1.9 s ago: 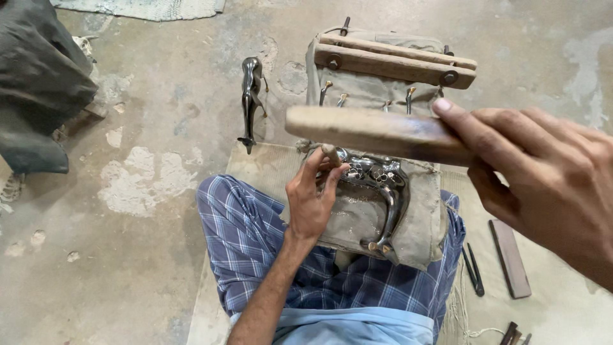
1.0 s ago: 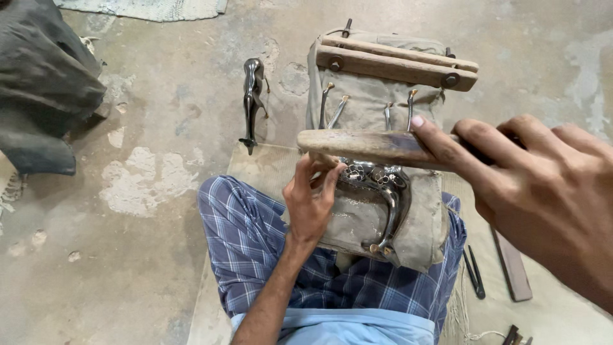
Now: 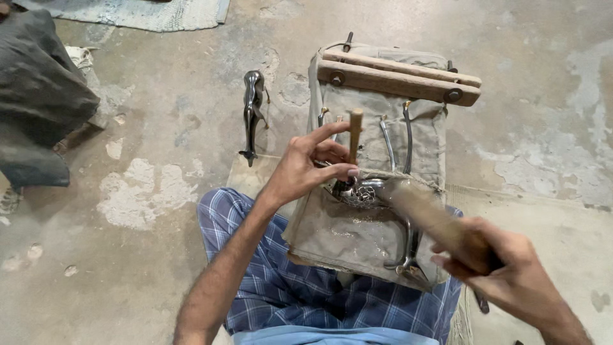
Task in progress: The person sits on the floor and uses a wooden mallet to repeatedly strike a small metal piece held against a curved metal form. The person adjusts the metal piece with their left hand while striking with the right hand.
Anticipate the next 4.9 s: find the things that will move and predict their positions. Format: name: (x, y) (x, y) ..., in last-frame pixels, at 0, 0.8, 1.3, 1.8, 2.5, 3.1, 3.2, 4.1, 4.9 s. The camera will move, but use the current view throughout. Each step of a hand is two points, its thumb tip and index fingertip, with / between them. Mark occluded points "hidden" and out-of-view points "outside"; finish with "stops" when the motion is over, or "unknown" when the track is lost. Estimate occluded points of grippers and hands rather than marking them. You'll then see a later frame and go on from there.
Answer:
flat wooden mallet stick: (452, 237) (492, 176) (504, 203) (520, 165) (490, 100) (493, 144) (495, 142) (510, 166) (501, 191)
small brass-coloured chisel: (354, 144) (400, 169) (397, 175) (395, 156) (373, 139) (379, 139) (384, 143) (395, 156) (409, 169)
left hand: (353, 168)/(355, 121) (372, 179)/(409, 158) (369, 185)/(407, 169) (370, 174)/(398, 144) (364, 163)/(372, 130) (371, 167)/(379, 129) (371, 171)/(382, 132) (376, 180)/(399, 148) (374, 181)/(408, 163)
right hand: (444, 269)/(442, 238) (479, 211)/(510, 172) (511, 218)/(530, 186) (516, 200)/(537, 149) (508, 149)/(488, 87) (524, 177)/(500, 114) (513, 177)/(503, 118) (508, 205)/(525, 145) (504, 224)/(526, 173)

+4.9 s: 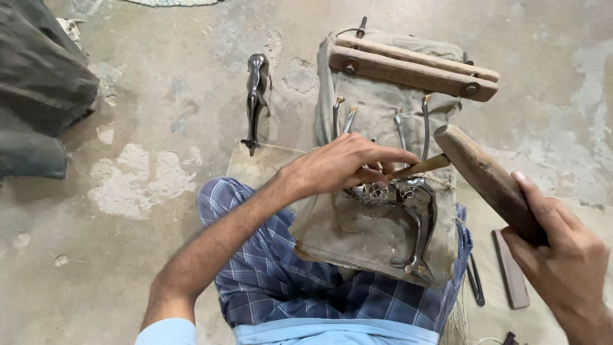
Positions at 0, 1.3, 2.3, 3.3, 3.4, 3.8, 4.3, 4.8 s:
flat wooden mallet stick: (505, 195) (504, 228) (549, 198) (495, 145) (514, 119) (459, 98) (443, 82) (481, 102)
small brass-coloured chisel: (415, 170) (410, 196) (405, 173) (384, 148) (378, 143) (359, 137) (338, 142) (385, 143)
left hand: (378, 180)/(414, 163) (374, 183)/(404, 184) (374, 188)/(403, 165) (369, 170)/(385, 137) (369, 170)/(377, 133) (361, 165)/(354, 132) (355, 168)/(336, 142) (372, 168)/(382, 132)
right hand: (505, 226)/(532, 177) (500, 230)/(528, 216) (521, 220)/(547, 171) (531, 178)/(519, 118) (526, 162)/(525, 99) (510, 114)/(467, 68) (461, 92)/(425, 53) (487, 142)/(491, 82)

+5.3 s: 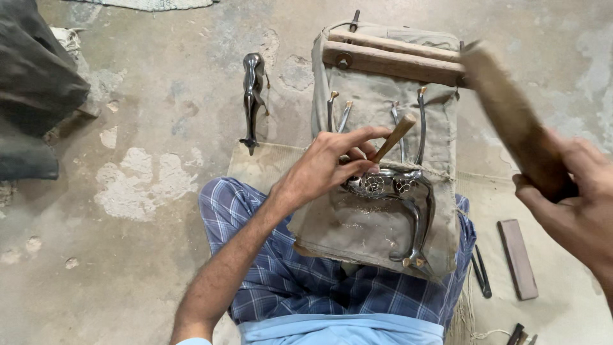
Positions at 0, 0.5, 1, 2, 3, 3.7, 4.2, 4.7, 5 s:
flat wooden mallet stick: (525, 139) (538, 138) (540, 139) (516, 212) (523, 158) (506, 127) (482, 169) (490, 171) (501, 189)
small brass-coloured chisel: (391, 143) (398, 149) (399, 156) (401, 188) (385, 154) (369, 144) (377, 153) (385, 160) (396, 168)
left hand: (373, 166)/(389, 128) (377, 172)/(397, 139) (374, 178)/(400, 149) (360, 181)/(400, 177) (365, 176)/(383, 142) (362, 171)/(366, 137) (363, 177)/(374, 141) (368, 182)/(383, 148) (371, 186)/(394, 159)
right hand: (517, 179)/(532, 126) (519, 184)/(538, 127) (514, 196)/(531, 138) (505, 213)/(526, 193) (521, 195)/(527, 150) (524, 170)/(500, 108) (511, 198)/(492, 148) (520, 200)/(516, 150) (508, 208)/(536, 176)

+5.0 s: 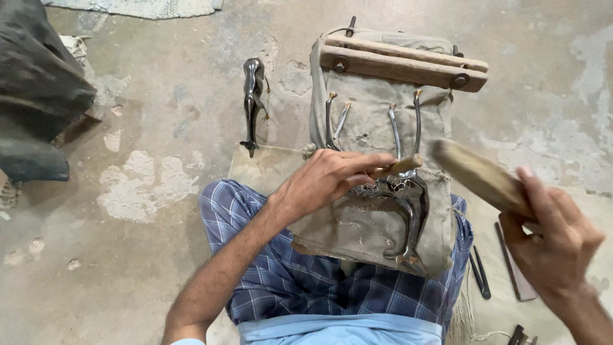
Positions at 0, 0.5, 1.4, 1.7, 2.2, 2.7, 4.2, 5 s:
flat wooden mallet stick: (500, 189) (515, 201) (490, 157) (490, 164) (490, 191) (514, 198) (488, 188) (488, 157)
small brass-coloured chisel: (397, 168) (383, 153) (386, 142) (392, 150) (392, 172) (392, 156) (396, 170) (388, 144)
left hand: (372, 185)/(395, 159) (367, 170)/(385, 146) (366, 165)/(388, 132) (367, 168)/(396, 139) (362, 180)/(394, 168) (362, 170)/(396, 146) (365, 179)/(400, 163) (366, 165)/(389, 135)
right hand: (508, 208)/(534, 176) (499, 217)/(520, 198) (509, 191)/(519, 134) (505, 199)/(517, 143) (497, 208)/(519, 178) (503, 214)/(537, 179) (502, 201)/(514, 170) (507, 195)/(510, 136)

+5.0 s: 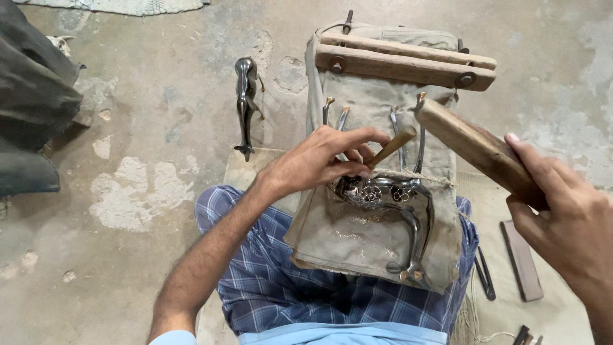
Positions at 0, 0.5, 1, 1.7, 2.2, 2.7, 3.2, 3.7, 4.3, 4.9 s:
flat wooden mallet stick: (495, 160) (506, 194) (514, 206) (451, 264) (441, 272) (463, 209) (441, 188) (455, 189) (426, 220) (471, 211)
small brass-coloured chisel: (389, 149) (394, 171) (391, 177) (300, 164) (308, 191) (314, 189) (313, 197) (317, 203) hidden hidden
left hand: (366, 172)/(389, 140) (364, 184)/(400, 160) (359, 184)/(396, 167) (315, 188)/(301, 153) (332, 213)/(303, 179) (338, 202)/(311, 181) (339, 199)/(319, 188) (344, 201)/(332, 197) (344, 204)/(335, 199) (343, 202)/(330, 188)
right hand: (516, 200)/(519, 138) (515, 206)/(525, 171) (508, 211)/(540, 180) (462, 310)/(445, 247) (440, 311)/(429, 247) (464, 263)/(475, 202) (456, 209)/(425, 165) (404, 198)/(350, 181) (428, 211)/(361, 206) (450, 204)/(387, 187)

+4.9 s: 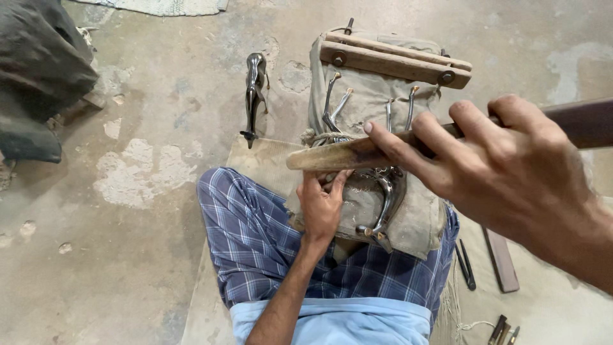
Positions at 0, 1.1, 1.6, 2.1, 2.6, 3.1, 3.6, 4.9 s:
flat wooden mallet stick: (450, 142) (430, 128) (458, 135) (476, 161) (489, 192) (485, 235) (527, 247) (486, 227)
small brass-coloured chisel: hidden (333, 159) (342, 156) (360, 170) (378, 184) (396, 198) (392, 140) (417, 167)
left hand: (343, 173)/(333, 161) (352, 165)/(343, 153) (356, 168)/(348, 148) (360, 172)/(362, 165) (361, 177)/(380, 165) (363, 182)/(404, 183) (378, 161)/(397, 125) (386, 171)/(417, 157)
right hand: (434, 141)/(384, 125) (445, 130)/(397, 108) (477, 153)/(446, 112) (494, 177)/(466, 140) (489, 195)/(495, 175) (479, 214)/(496, 209) (466, 241)/(481, 233) (445, 247)/(464, 242)

